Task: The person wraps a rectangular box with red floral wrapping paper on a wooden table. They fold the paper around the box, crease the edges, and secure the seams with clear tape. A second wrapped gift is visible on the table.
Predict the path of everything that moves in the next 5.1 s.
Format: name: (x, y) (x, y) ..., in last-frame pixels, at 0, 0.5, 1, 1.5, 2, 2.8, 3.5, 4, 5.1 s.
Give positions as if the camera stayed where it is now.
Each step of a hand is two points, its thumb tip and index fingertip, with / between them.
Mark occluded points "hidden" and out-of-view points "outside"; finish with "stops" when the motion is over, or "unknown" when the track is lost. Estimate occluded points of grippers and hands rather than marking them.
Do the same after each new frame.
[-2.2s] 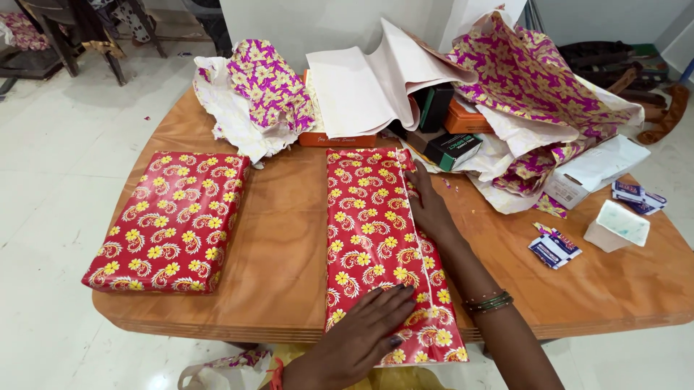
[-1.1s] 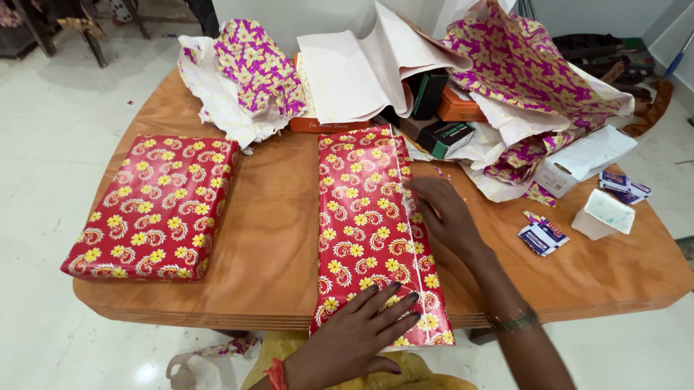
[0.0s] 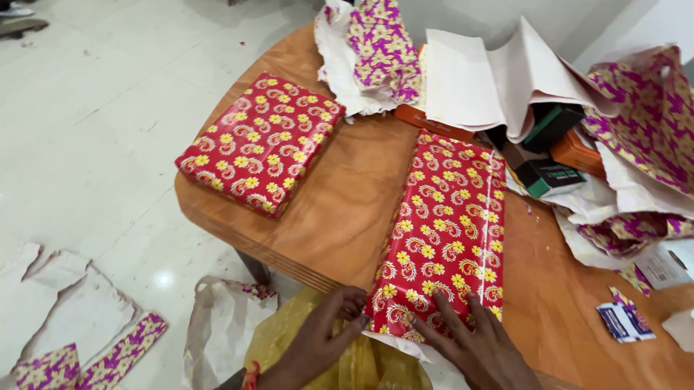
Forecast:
left hand: (362, 322)/(364, 300) (365, 337)/(380, 307) (358, 331)/(372, 311) (380, 327)/(362, 288) (380, 324)/(376, 299) (377, 325)/(391, 307) (379, 319)/(390, 304) (371, 318)/(382, 304) (385, 322)/(407, 310)
right hand: (453, 347)/(411, 311) (428, 323)/(398, 297) (427, 319)/(389, 300) (430, 313)/(389, 296) (439, 312)/(392, 288) (411, 323)/(393, 297) (451, 346)/(412, 327) (513, 357)/(503, 327) (463, 367)/(482, 344)

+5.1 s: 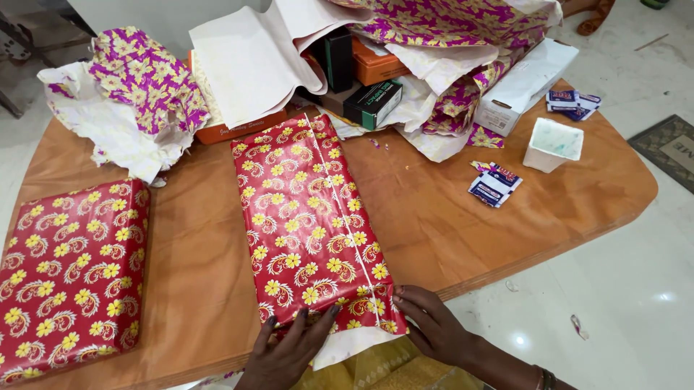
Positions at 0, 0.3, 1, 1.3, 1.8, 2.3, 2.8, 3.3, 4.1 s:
left hand: (316, 340)/(326, 316) (320, 340)/(329, 318) (324, 336)/(330, 316) (321, 339)/(330, 315) (313, 350)/(325, 331) (337, 371)/(324, 321) (335, 326)/(363, 299) (346, 319)/(372, 292) (349, 326)/(376, 302)
right hand: (402, 323)/(396, 299) (395, 316)/(389, 303) (387, 324)/(371, 310) (379, 326)/(362, 314) (385, 341)/(377, 336) (397, 339)/(394, 309) (399, 340)/(410, 304) (400, 329)/(405, 318) (390, 343)/(374, 325)

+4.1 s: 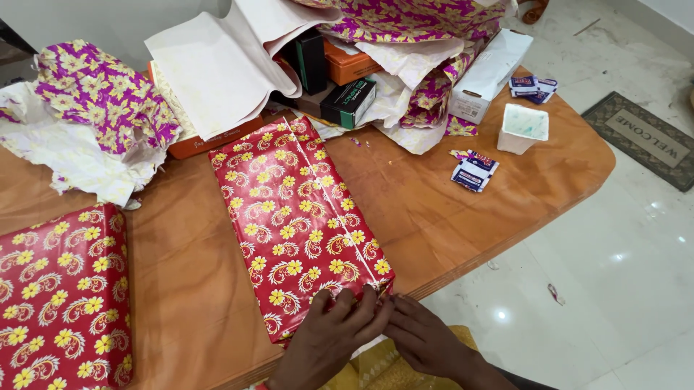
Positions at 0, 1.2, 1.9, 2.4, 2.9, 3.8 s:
left hand: (357, 327)/(381, 299) outside/(300, 367) (309, 353)/(307, 331) (308, 333)/(301, 322) (305, 326)/(298, 318) (296, 331)/(287, 326)
right hand: (397, 337)/(380, 322) (392, 316)/(376, 308) (382, 309)/(368, 302) (379, 300)/(369, 291) (365, 303)/(362, 290) (359, 288)/(357, 276)

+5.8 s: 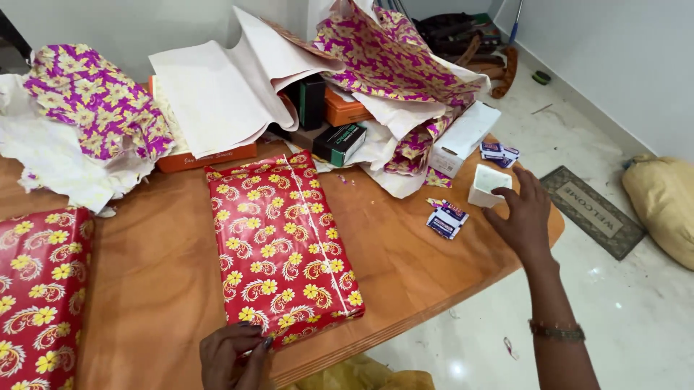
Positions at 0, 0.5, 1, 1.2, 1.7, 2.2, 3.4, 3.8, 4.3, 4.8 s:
left hand: (266, 343)/(261, 343) (270, 345)/(262, 346) (271, 344)/(263, 342) (274, 344)/(263, 345) (280, 341)/(261, 342) (281, 342)/(262, 343) (280, 337)/(261, 341) (275, 331)/(259, 338) (292, 355)/(288, 333) (282, 364)/(279, 329)
right hand: (486, 209)/(495, 193) (486, 191)/(491, 185) (464, 216)/(467, 199) (404, 267)/(397, 249) (296, 335)/(281, 320) (289, 339)/(287, 329) (343, 321)/(346, 308) (339, 304)/(347, 300) (348, 334)/(327, 316) (355, 317)/(324, 295)

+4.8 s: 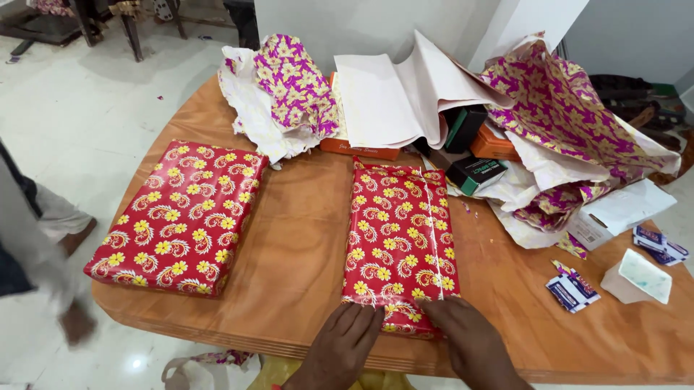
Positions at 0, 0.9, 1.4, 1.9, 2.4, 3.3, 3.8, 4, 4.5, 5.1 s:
box in red floral wrapping paper with white seam: (400, 249) (403, 240) (401, 245) (401, 248) (403, 248) (399, 254) (401, 276) (406, 279) (400, 271) (402, 272)
left hand: (370, 340)/(379, 308) (369, 327)/(374, 302) (376, 331)/(376, 303) (385, 332)/(378, 298) (435, 357)/(421, 311) (365, 324)/(347, 289) (324, 228)/(340, 204) (348, 211)/(371, 203) (378, 204)/(401, 184) (396, 249)/(406, 225)
right hand: (442, 334)/(423, 300) (434, 326)/(410, 290) (466, 327)/(440, 303) (452, 324)/(435, 298) (464, 206)/(459, 196) (466, 224)/(468, 221) (457, 344)/(459, 329) (427, 356)/(420, 341) (400, 360)/(386, 353) (498, 351)/(494, 325)

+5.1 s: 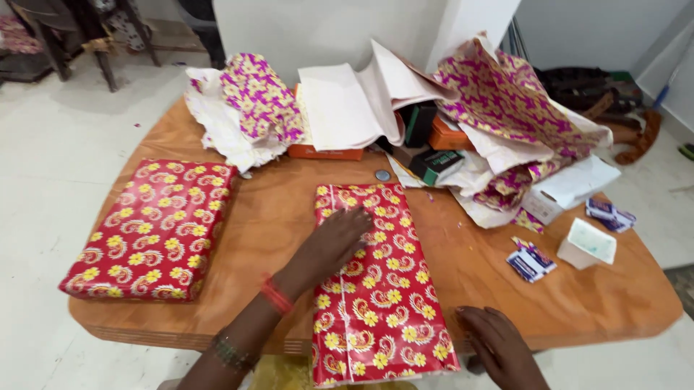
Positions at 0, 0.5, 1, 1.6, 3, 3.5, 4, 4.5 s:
box in red floral wrapping paper with white seam: (371, 271) (370, 264) (370, 261) (369, 260) (374, 258) (374, 258) (382, 257) (384, 258)
left hand: (363, 249)/(371, 226) outside/(409, 353) outside/(406, 344) (398, 389)/(400, 350) (400, 368)/(409, 342) (399, 368)/(413, 341) (411, 373)/(413, 357) (416, 370)/(420, 349)
right hand: (469, 337)/(463, 313) (442, 366)/(446, 345) (431, 367)/(425, 352) (429, 367)/(424, 351) (438, 371)/(446, 345) (456, 377)/(452, 355) (453, 363)/(451, 354) (448, 363)/(443, 352)

